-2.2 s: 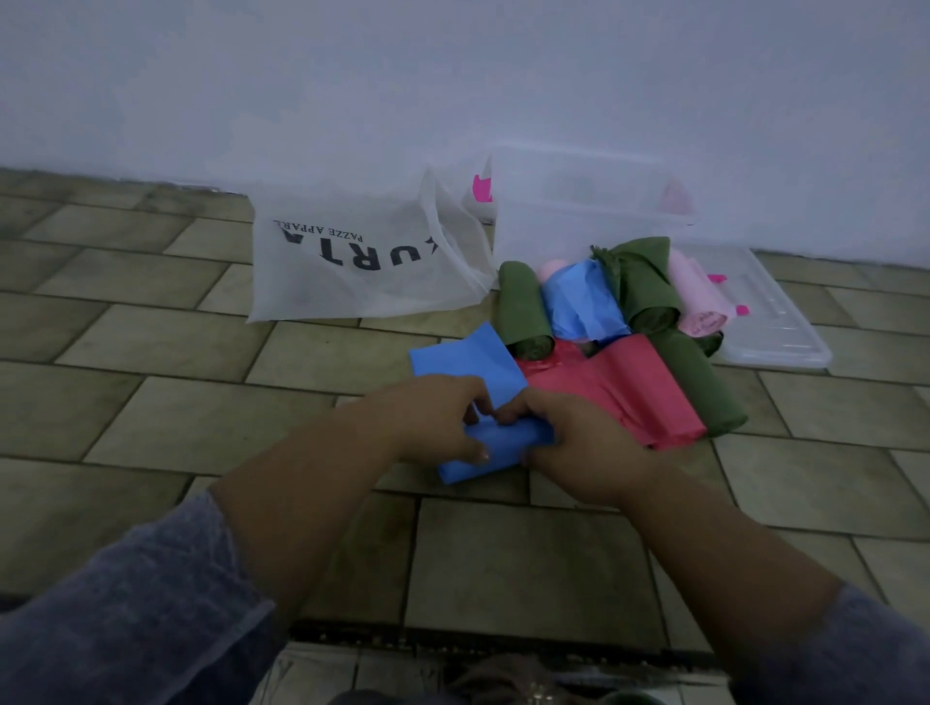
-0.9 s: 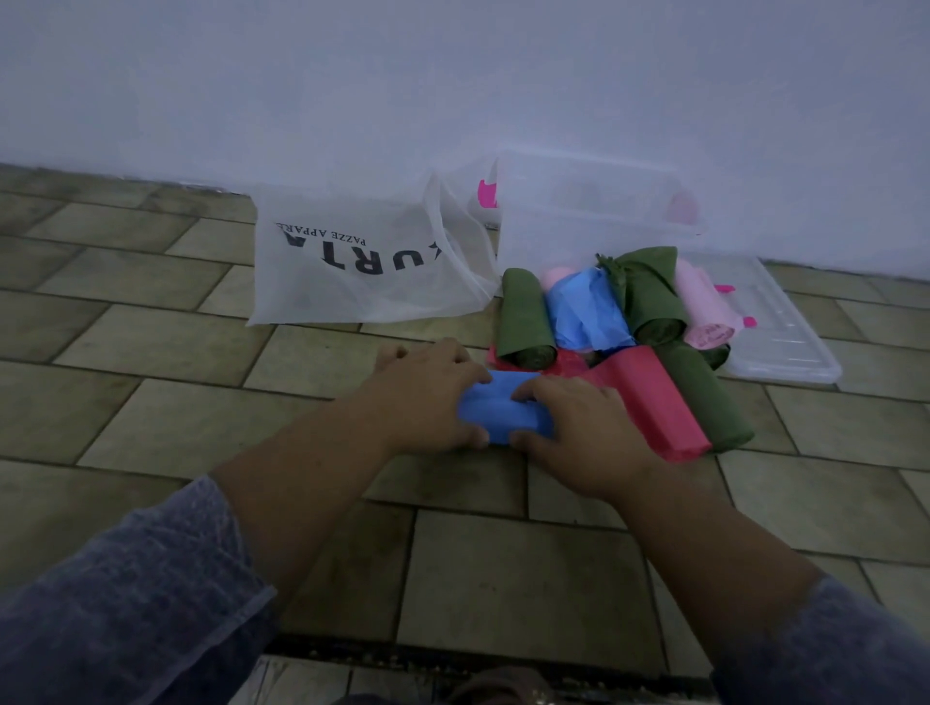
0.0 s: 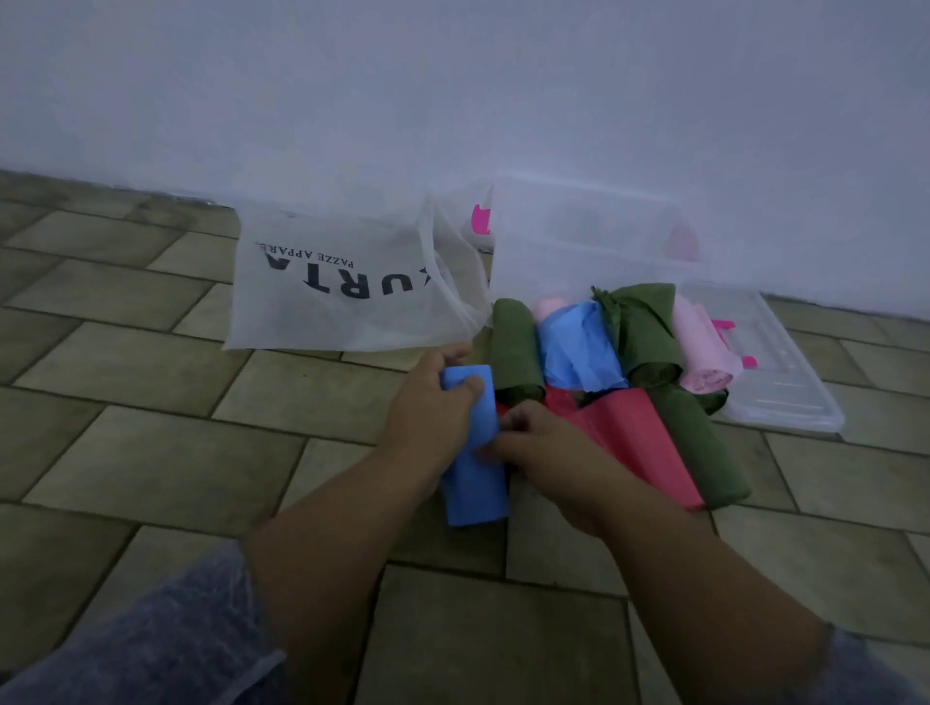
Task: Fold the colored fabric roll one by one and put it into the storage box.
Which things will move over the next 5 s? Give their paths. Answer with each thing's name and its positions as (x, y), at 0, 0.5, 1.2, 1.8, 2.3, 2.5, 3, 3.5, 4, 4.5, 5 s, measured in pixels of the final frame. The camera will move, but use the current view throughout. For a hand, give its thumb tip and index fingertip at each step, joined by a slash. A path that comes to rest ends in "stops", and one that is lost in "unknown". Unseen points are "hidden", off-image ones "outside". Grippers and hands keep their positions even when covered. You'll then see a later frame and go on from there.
blue fabric roll: (474, 445) (607, 180) (515, 287) (515, 269) stops
green fabric roll: (514, 350) (514, 350) (514, 350) (509, 353) (463, 402) (468, 381) (463, 413) (453, 443) (461, 418) (470, 403) (464, 394)
left hand: (473, 371)/(473, 344) (540, 192)/(498, 162) (534, 227)/(492, 189) (424, 344)/(416, 332) (422, 315)/(413, 315) (427, 278)/(414, 283) (493, 313)/(480, 352) (499, 335)/(485, 358) (456, 429)/(466, 392) (459, 419)/(451, 384) (457, 367)/(450, 370)
right hand: (475, 453)/(491, 439) (596, 196)/(620, 181) (524, 248)/(528, 256) (509, 337)/(513, 327) (474, 425)/(483, 385) (478, 387)/(486, 362) (475, 439)/(456, 373) (462, 463)/(445, 409) (457, 439)/(454, 405) (485, 415)/(495, 395) (475, 412)/(484, 380)

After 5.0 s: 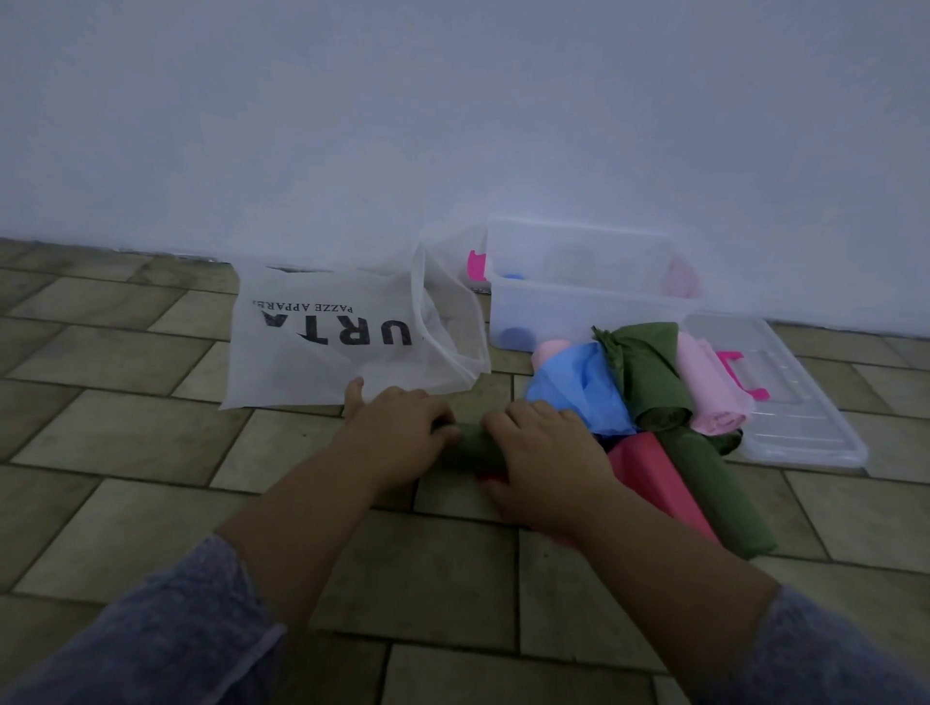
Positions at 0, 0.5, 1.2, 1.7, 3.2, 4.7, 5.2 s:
green fabric roll: (468, 448) (465, 441) (590, 242) (540, 298) hidden hidden hidden
red fabric roll: (658, 484) (658, 484) (658, 484) (658, 484) (601, 522) (525, 547) (541, 586)
left hand: (459, 421)/(452, 422) (454, 406)/(432, 387) (539, 250)/(500, 233) (533, 275)/(486, 237) (559, 484)/(548, 488) (540, 470)/(518, 451) (530, 479)/(513, 448)
right hand: (480, 469)/(487, 433) (458, 474)/(478, 444) (591, 235)/(585, 240) (547, 296)/(554, 303) (620, 502)/(627, 480) (474, 611)/(514, 547) (532, 642)/(546, 568)

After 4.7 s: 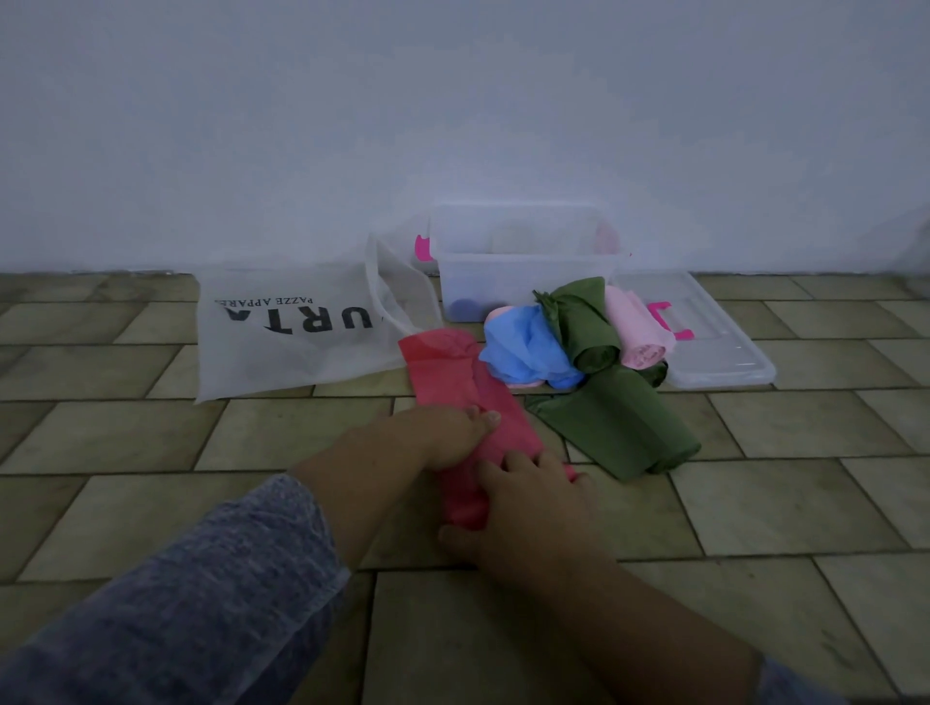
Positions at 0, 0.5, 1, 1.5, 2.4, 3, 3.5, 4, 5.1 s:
red fabric roll: (482, 472) (499, 502) (512, 501) (513, 485) (511, 477) (508, 484) (502, 463) (491, 440) (555, 211)
left hand: (494, 414)/(476, 406) (487, 425)/(473, 405) (509, 526)/(502, 476) (504, 515)/(493, 464) (496, 494)/(489, 458) (492, 484)/(485, 450) (493, 498)/(491, 438) (475, 422)/(427, 376) (478, 239)/(431, 220)
right hand: (443, 531)/(477, 480) (495, 547)/(504, 491) (539, 502)/(513, 477) (525, 471)/(530, 466) (538, 473)/(524, 450) (532, 474)/(516, 453) (517, 459)/(517, 442) (511, 434)/(516, 435) (562, 203)/(560, 203)

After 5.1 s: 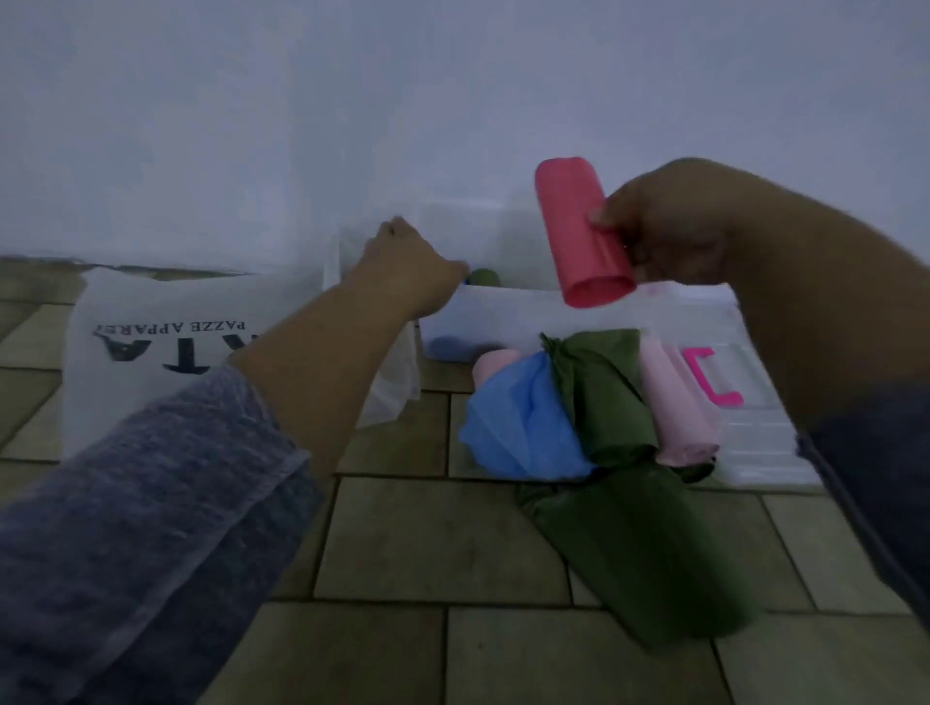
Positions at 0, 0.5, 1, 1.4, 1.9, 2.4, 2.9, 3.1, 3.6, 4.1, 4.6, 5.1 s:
red fabric roll: (583, 233) (548, 264) (521, 288) stops
green fabric roll: (668, 552) (668, 552) (668, 552) (668, 552) (609, 567) (499, 625) (485, 628) (493, 644) (508, 654) (500, 621) (495, 615) (502, 588)
left hand: (472, 264)/(410, 228) (459, 268)/(409, 224) (467, 266)/(409, 230) (460, 548)/(425, 485) (602, 582)/(600, 608) (530, 465)/(549, 464) (536, 534)/(518, 544) (540, 538)/(516, 555) outside/(516, 588) (486, 606)/(473, 580) (494, 601)/(458, 577) (489, 534)/(425, 474)

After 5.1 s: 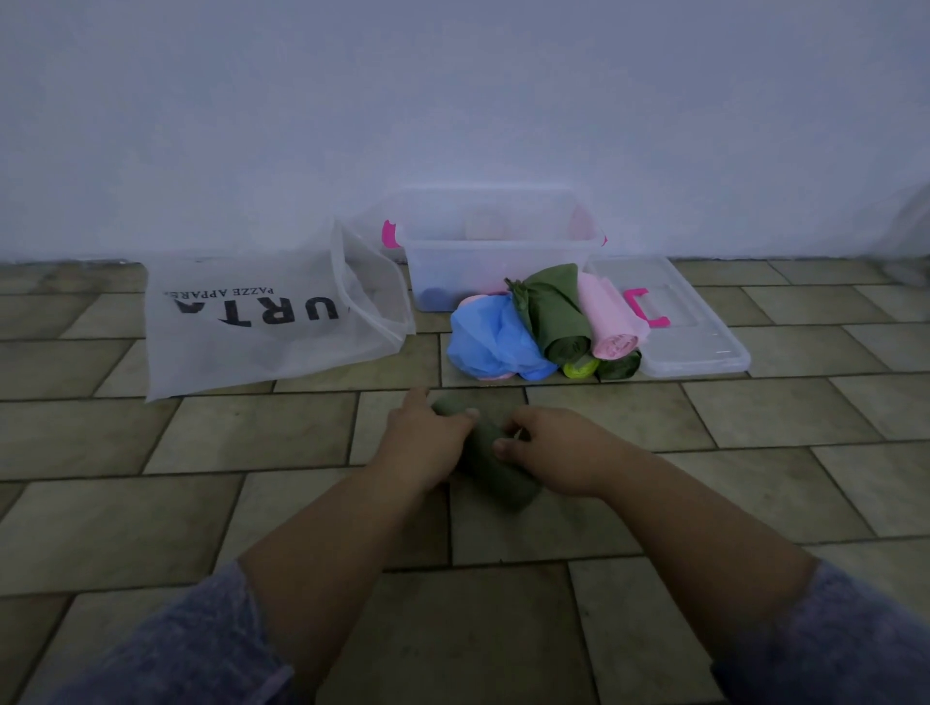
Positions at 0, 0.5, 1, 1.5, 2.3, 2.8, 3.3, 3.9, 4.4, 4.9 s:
green fabric roll: (487, 451) (492, 436) (546, 187) (514, 248) (518, 240) stops
crumpled green fabric roll: (555, 313) (555, 313) (555, 313) (555, 313) (555, 313) (538, 325) (501, 431) (464, 432) (449, 414) (449, 406)
left hand: (473, 404)/(423, 379) (493, 385)/(483, 351) (451, 225)/(402, 212) (447, 235)/(395, 210) (441, 358)/(427, 346) (441, 442)/(420, 418) (418, 423)/(407, 388) (345, 283)/(386, 299) (537, 493)/(557, 429) (466, 441)/(462, 385)
right hand: (491, 441)/(504, 438) (502, 441)/(487, 414) (546, 184)/(549, 183) (527, 255)/(529, 262) (543, 306)/(567, 295) (530, 328)/(573, 289) (520, 446)/(547, 386) (504, 454)/(479, 408) (514, 476)/(539, 398) (526, 469)/(527, 443)

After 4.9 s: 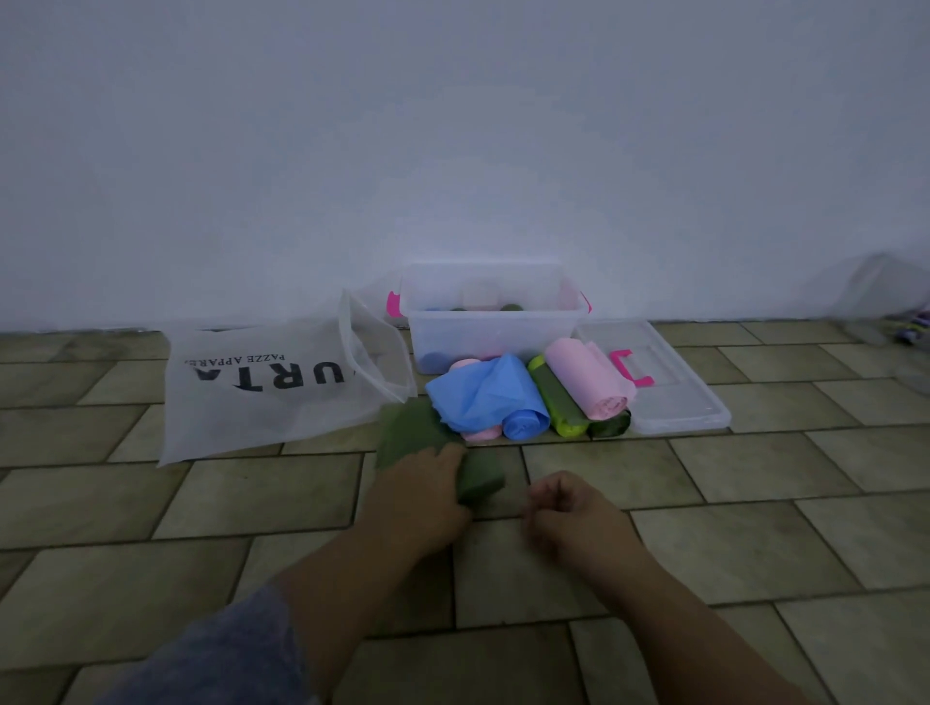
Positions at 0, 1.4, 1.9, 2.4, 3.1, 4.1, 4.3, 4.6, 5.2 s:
crumpled green fabric roll: (450, 465) (450, 574) (447, 556) (434, 548) (451, 547) (461, 551) (470, 546) (486, 542) (486, 543)
left hand: (467, 500)/(462, 445) (448, 482)/(449, 462) (399, 419)/(378, 367) (431, 492)/(452, 480) (438, 520)/(447, 461) (464, 576)/(482, 484) (459, 571)/(466, 516) (489, 568)/(487, 512) (489, 581)/(484, 514)
right hand: (525, 527)/(525, 501) (474, 609)/(455, 557) (475, 595)/(447, 545) (431, 584)/(442, 529) (426, 609)/(462, 546) (424, 607)/(459, 527) (468, 565)/(473, 528) (500, 529)/(489, 518) (495, 507)/(504, 511)

